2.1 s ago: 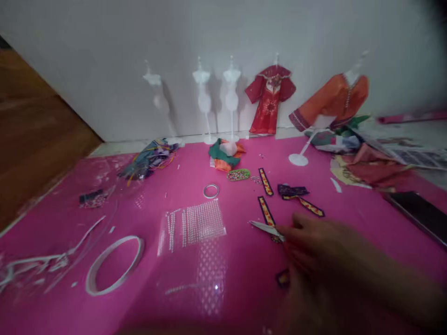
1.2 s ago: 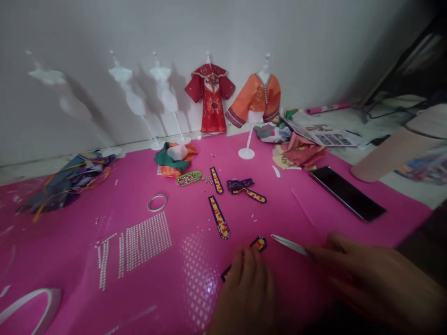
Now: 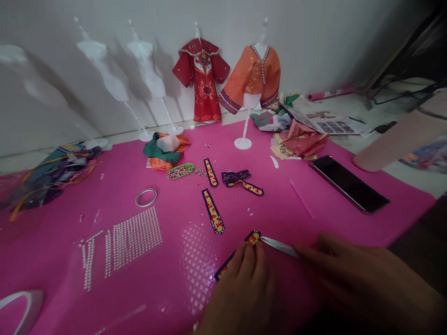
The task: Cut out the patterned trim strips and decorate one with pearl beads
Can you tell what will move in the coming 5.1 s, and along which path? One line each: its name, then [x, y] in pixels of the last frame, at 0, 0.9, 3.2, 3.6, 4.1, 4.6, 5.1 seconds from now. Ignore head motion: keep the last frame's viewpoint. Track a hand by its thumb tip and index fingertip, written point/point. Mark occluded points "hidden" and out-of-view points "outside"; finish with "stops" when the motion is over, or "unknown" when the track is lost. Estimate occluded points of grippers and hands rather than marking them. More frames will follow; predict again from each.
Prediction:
red-handled scissors: [300, 256] [299, 256] [255, 239] [232, 237] [230, 237] [278, 226] [299, 250]
long patterned trim strip: [237, 253] [237, 253] [238, 261] [241, 261] [240, 262] [240, 256] [237, 254]
right hand: [324, 271]/[297, 257] [328, 272]/[296, 257] [267, 247]/[253, 246] [244, 237]/[235, 239] [240, 237]/[232, 239] [290, 240]/[273, 233] [319, 266]/[292, 247]

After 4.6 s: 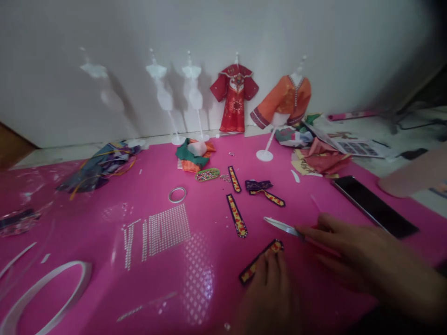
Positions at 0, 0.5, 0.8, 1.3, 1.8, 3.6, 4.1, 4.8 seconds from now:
red-handled scissors: [303, 236] [324, 263] [323, 264] [322, 264] [322, 264] [336, 244] [342, 236] [336, 233]
long patterned trim strip: [261, 261] [259, 258] [259, 259] [259, 259] [259, 259] [259, 255] [264, 247] [281, 251]
left hand: [297, 291]/[290, 269] [294, 292]/[289, 266] [294, 293]/[289, 266] [298, 294]/[289, 266] [294, 291]/[289, 266] [301, 297]/[288, 265] [303, 300]/[291, 269] [306, 302]/[301, 280]
right hand: [316, 251]/[298, 242] [344, 284]/[315, 260] [346, 283]/[315, 262] [346, 285]/[315, 264] [347, 284]/[316, 264] [346, 262]/[330, 243] [348, 250]/[335, 230] unknown

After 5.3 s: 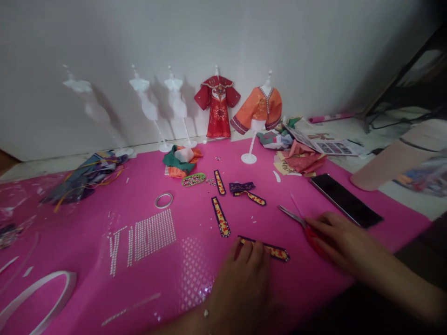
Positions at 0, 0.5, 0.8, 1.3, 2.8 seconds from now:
left hand: [284, 301]/[269, 252] [277, 295]/[274, 257] [275, 295]/[275, 257] [274, 294]/[275, 257] [290, 309]/[273, 255]
right hand: [309, 237]/[303, 227] [307, 235]/[301, 224] [308, 233]/[299, 222] [303, 283]/[284, 275] [308, 238]/[300, 233]

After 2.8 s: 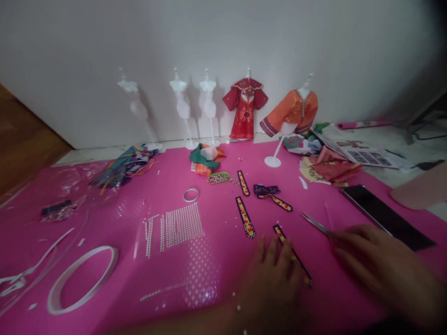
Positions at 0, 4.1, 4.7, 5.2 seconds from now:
red-handled scissors: [331, 236] [268, 234] [279, 225] [313, 223]
left hand: [321, 320]/[299, 262] [307, 296]/[303, 251] [309, 306]/[295, 257] [311, 316]/[297, 261]
right hand: [340, 250]/[330, 243] [277, 233]/[267, 234] [289, 232]/[278, 224] unknown

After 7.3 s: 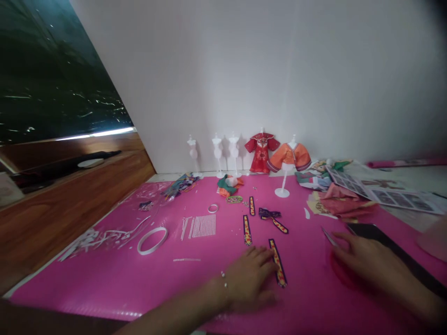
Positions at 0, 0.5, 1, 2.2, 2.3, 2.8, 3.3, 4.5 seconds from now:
long patterned trim strip: [277, 262] [277, 262] [277, 262] [277, 262] [277, 262] [277, 262] [277, 262] [260, 240]
pearl-edged patterned trim strip: [247, 230] [247, 230] [247, 229] [276, 224] [277, 222] [274, 218] [280, 210] [281, 210]
short patterned trim strip: [252, 206] [252, 206] [252, 206] [254, 202] [254, 201] [255, 203] [265, 208] [268, 210]
purple bow with patterned tail: [270, 214] [270, 214] [270, 214] [278, 206] [278, 204] [286, 205] stops
left hand: [281, 304]/[281, 267] [246, 240]/[250, 229] [250, 241]/[254, 231] [279, 231]/[280, 221] [278, 229]/[280, 220] [267, 225]/[270, 216] [279, 228]/[281, 219] [251, 251]/[263, 248]
right hand: [334, 243]/[327, 237] [270, 227]/[266, 232] [270, 250]/[270, 258] [287, 217]/[283, 211] [289, 215]/[285, 208] [282, 222]/[271, 218] [285, 225]/[276, 221] [272, 235]/[259, 236]

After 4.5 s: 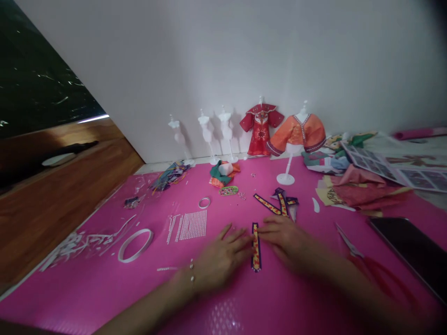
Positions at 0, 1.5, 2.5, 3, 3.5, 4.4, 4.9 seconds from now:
thin strip of pearl beads: [168, 269] [175, 274] [174, 268] [202, 269] [253, 273] [255, 279] [255, 278]
left hand: [245, 261]/[260, 254] [161, 272]/[164, 277] [160, 267]/[162, 273] [198, 264]/[199, 275] [247, 276]/[254, 274] [254, 288]/[252, 285] [254, 286]/[248, 291]
right hand: [271, 240]/[255, 241] [266, 250]/[252, 253] [266, 244]/[255, 248] [266, 241]/[254, 246] [260, 272]/[254, 274] [263, 277]/[263, 282] [264, 277]/[262, 282]

